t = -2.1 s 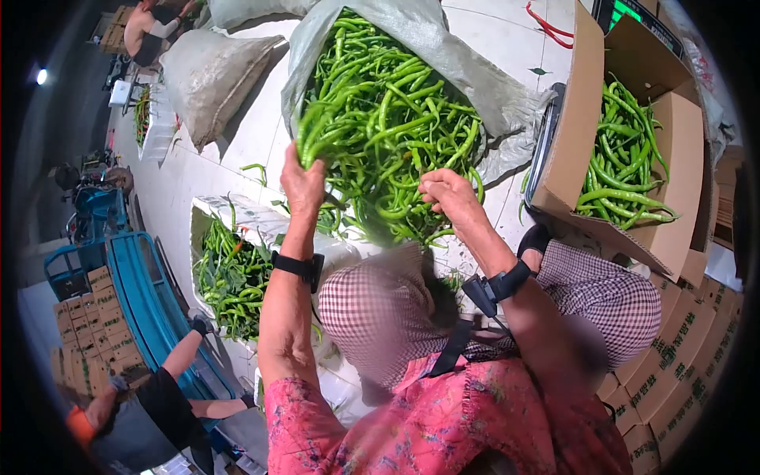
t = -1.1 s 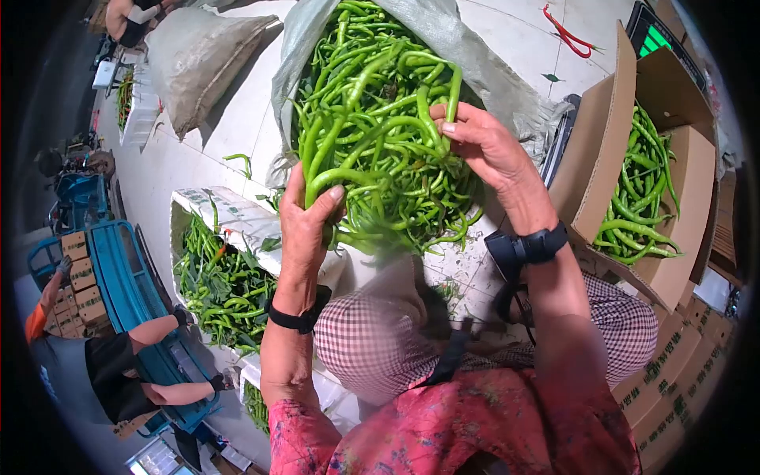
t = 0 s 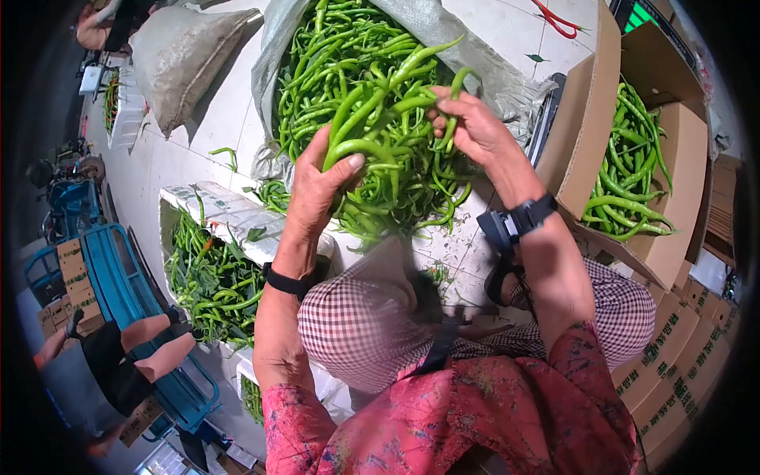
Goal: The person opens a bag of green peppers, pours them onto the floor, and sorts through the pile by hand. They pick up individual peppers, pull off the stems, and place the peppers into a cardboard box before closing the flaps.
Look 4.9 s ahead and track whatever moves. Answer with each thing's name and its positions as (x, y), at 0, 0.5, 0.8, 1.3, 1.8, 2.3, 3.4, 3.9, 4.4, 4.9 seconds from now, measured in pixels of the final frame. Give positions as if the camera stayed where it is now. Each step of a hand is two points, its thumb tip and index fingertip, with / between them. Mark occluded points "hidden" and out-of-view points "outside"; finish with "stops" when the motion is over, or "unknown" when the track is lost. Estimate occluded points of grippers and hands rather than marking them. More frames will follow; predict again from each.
bunch of green peppers: (354, 133) (323, 148) (289, 171) (200, 230) (325, 344) (463, 284) (457, 248) (422, 238) (445, 233) (460, 225)
bunch of long curved green peppers: (449, 107) (431, 93) (458, 56) (457, 55) (506, 12) (445, 246) (529, 257) (610, 214) (689, 203) (699, 206)
left hand: (360, 158)/(351, 125) (325, 174)/(316, 135) (281, 174)/(285, 134) (174, 242)/(191, 214) (323, 359)/(326, 316) (438, 262)/(482, 245) (480, 299)/(481, 256) (434, 251)/(435, 244) (441, 246)/(442, 233) (455, 238)/(455, 225)
right hand: (439, 99)/(427, 89) (431, 104)/(423, 82) (465, 69)/(452, 38) (490, 44)/(468, 40) (668, 45)/outside (587, 418)/(544, 353) (519, 318)/(557, 237) (636, 275)/(623, 239) (727, 258)/(718, 224) (734, 243)/(724, 210)

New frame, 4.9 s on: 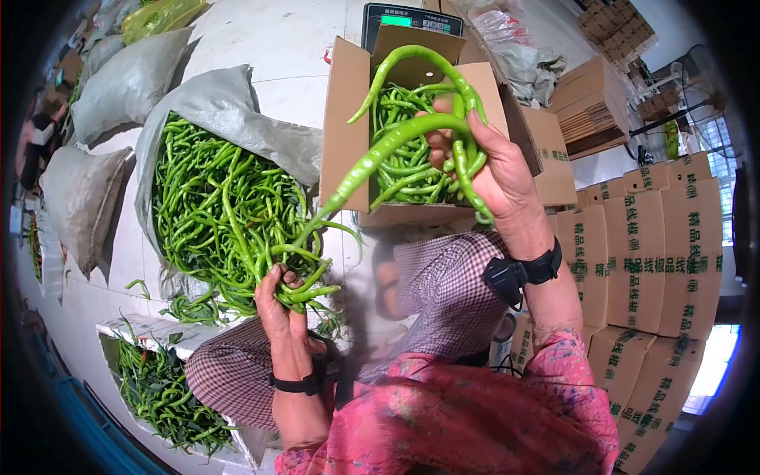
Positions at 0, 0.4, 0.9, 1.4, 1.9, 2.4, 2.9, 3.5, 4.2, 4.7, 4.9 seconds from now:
bunch of green peppers: (275, 259) (287, 252) (294, 246) (301, 245) (307, 239) (294, 239) (273, 256) (266, 270) (262, 278) (240, 291) (258, 282)
bunch of long curved green peppers: (442, 125) (458, 119) (425, 87) (406, 142) stops
left hand: (274, 269)/(274, 261) (282, 259)/(285, 257) (294, 254)/(296, 252) (300, 252)/(301, 250) (306, 247)/(306, 246) (296, 246)/(296, 239) (282, 274)/(284, 243) (276, 281)/(271, 265) (261, 289)/(267, 269) (254, 303)/(249, 284) (279, 302)/(267, 282)
right hand: (478, 111)/(441, 104) (498, 101)/(461, 92) (435, 106)/(446, 96) (452, 115)/(444, 117) (422, 169)/(421, 166) (447, 117)/(443, 112) (358, 307)/(344, 290) (290, 304)/(287, 282) (329, 231)/(309, 239) stops

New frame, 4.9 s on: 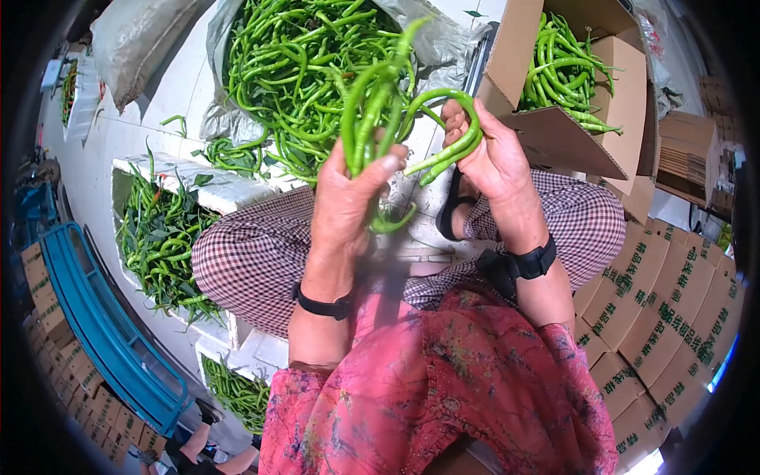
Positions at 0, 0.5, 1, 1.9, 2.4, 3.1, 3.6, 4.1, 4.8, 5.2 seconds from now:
bunch of green peppers: (374, 125) (436, 172) (413, 157) (414, 161) (413, 154) (452, 145) (429, 142) (442, 132) (560, 42) (562, 47)
left hand: (398, 159)/(382, 131) (416, 206)/(411, 182) (414, 188)/(423, 177) (403, 163)/(417, 148) (392, 150)/(409, 133) (351, 160)/(360, 138) (416, 173)/(407, 126) (431, 166)/(435, 126) (229, 128)/(244, 98) (276, 118)/(277, 112)
right hand: (479, 101)/(453, 101) (499, 143)/(491, 148) (468, 176)/(455, 175) (435, 129)/(421, 127) (403, 172)/(405, 142) (468, 151)/(426, 129) (433, 180)/(429, 128) (495, 187)/(491, 145) (570, 38)/(570, 46) (590, 55)/(590, 36)

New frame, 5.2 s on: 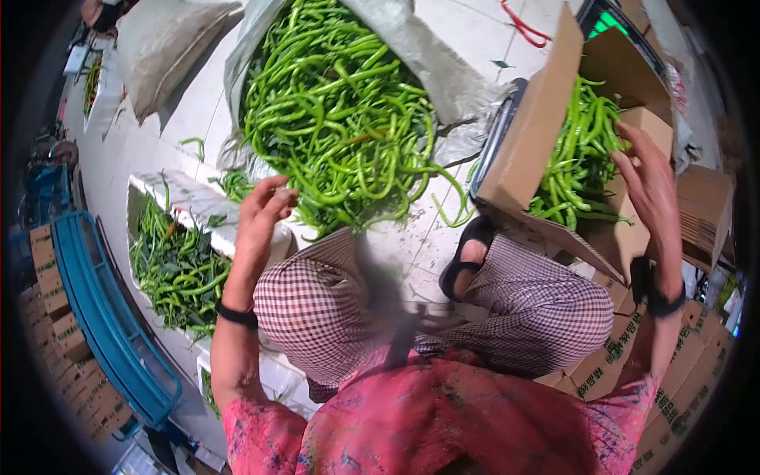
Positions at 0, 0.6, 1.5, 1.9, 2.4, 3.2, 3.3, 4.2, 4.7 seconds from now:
handful of green peppers: hidden (337, 184) (357, 181) (366, 173) (315, 147) (349, 160) (351, 160) (234, 155) (171, 251)
pale curled green pepper: hidden hidden hidden hidden hidden hidden hidden (285, 202) (249, 302)
left hand: (287, 192)/(288, 181) (311, 202)/(313, 177) (353, 166)/(338, 159) (363, 185)/(348, 162) (293, 172)/(300, 143) (344, 199)/(331, 159) (345, 197)/(336, 163) (217, 147)/(244, 109) (134, 251)/(162, 175)
right hand: (615, 155)/(619, 129) (396, 235)/(395, 242) (386, 171)/(375, 176) (386, 165)/(375, 165) (328, 162)/(324, 144) (361, 185)/(353, 168) (357, 183)/(351, 167) (377, 153)/(372, 146) (308, 293)/(317, 258)

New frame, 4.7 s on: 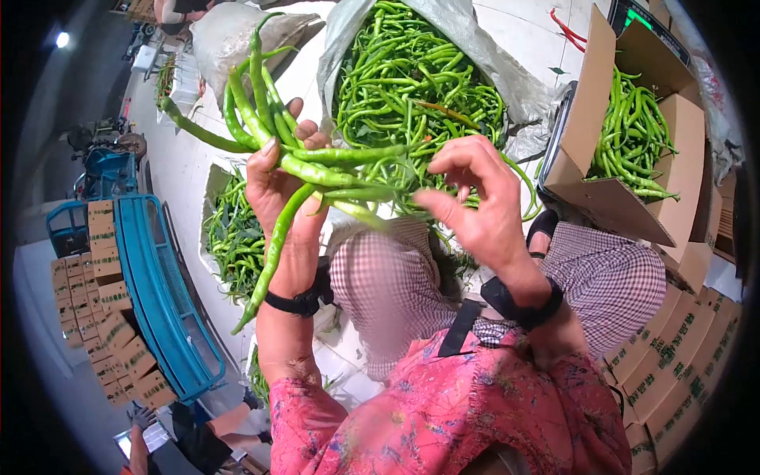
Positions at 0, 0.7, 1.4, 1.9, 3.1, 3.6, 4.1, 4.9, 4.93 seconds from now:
handful of green peppers: (297, 160) (352, 242) (368, 272) (430, 268) (416, 239) (438, 235) (460, 234) (479, 206) (479, 207)
pale curled green pepper: (359, 214) (431, 304) (438, 342) (463, 341) hidden (466, 290) (470, 299) hidden hidden
left hand: (268, 146)/(299, 104) (319, 223)/(354, 173) (357, 256)/(381, 208) (433, 269)/(436, 229) (427, 224)/(440, 210) (435, 221)/(446, 206) (464, 235)/(472, 217) (480, 237)/(464, 198) (482, 238)/(466, 198)
right hand: (419, 197)/(429, 167) (475, 296)/(456, 283) (486, 316)/(474, 308) (473, 305)/(478, 288) (442, 304)/(430, 290) (524, 206)/(509, 203) (460, 251)/(469, 227) (478, 229)/(470, 208) (478, 229)/(470, 206)

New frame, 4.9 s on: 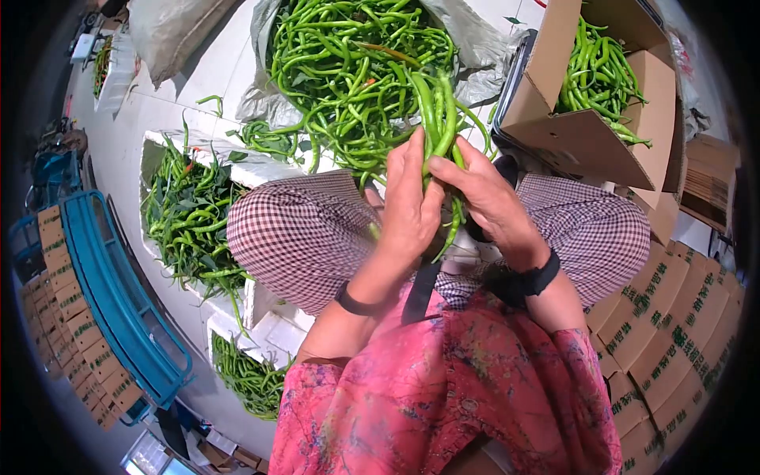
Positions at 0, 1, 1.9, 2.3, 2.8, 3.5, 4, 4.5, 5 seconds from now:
handful of green peppers: (438, 137) (477, 127) (495, 122) (500, 131) (493, 132) (458, 152) (458, 131) (474, 131) (461, 143)
pale curled green pepper: hidden (459, 172) (446, 188) (345, 151) (434, 223) hidden hidden hidden hidden
left hand: (443, 175)/(421, 130) (433, 191)/(423, 161) (411, 178)/(418, 163) (336, 169)/(337, 146) (429, 214)/(422, 182) (449, 157)/(448, 132) (447, 163)/(436, 115) (455, 168)/(445, 134) (440, 147)/(434, 139)
right hand: (442, 158)/(427, 136) (500, 102)/(472, 94) (515, 100)/(494, 89) (520, 119)/(481, 94) (511, 116)/(479, 98) (471, 135)/(455, 121) (463, 140)/(449, 117) (486, 133)/(463, 110) (462, 152)/(447, 121)

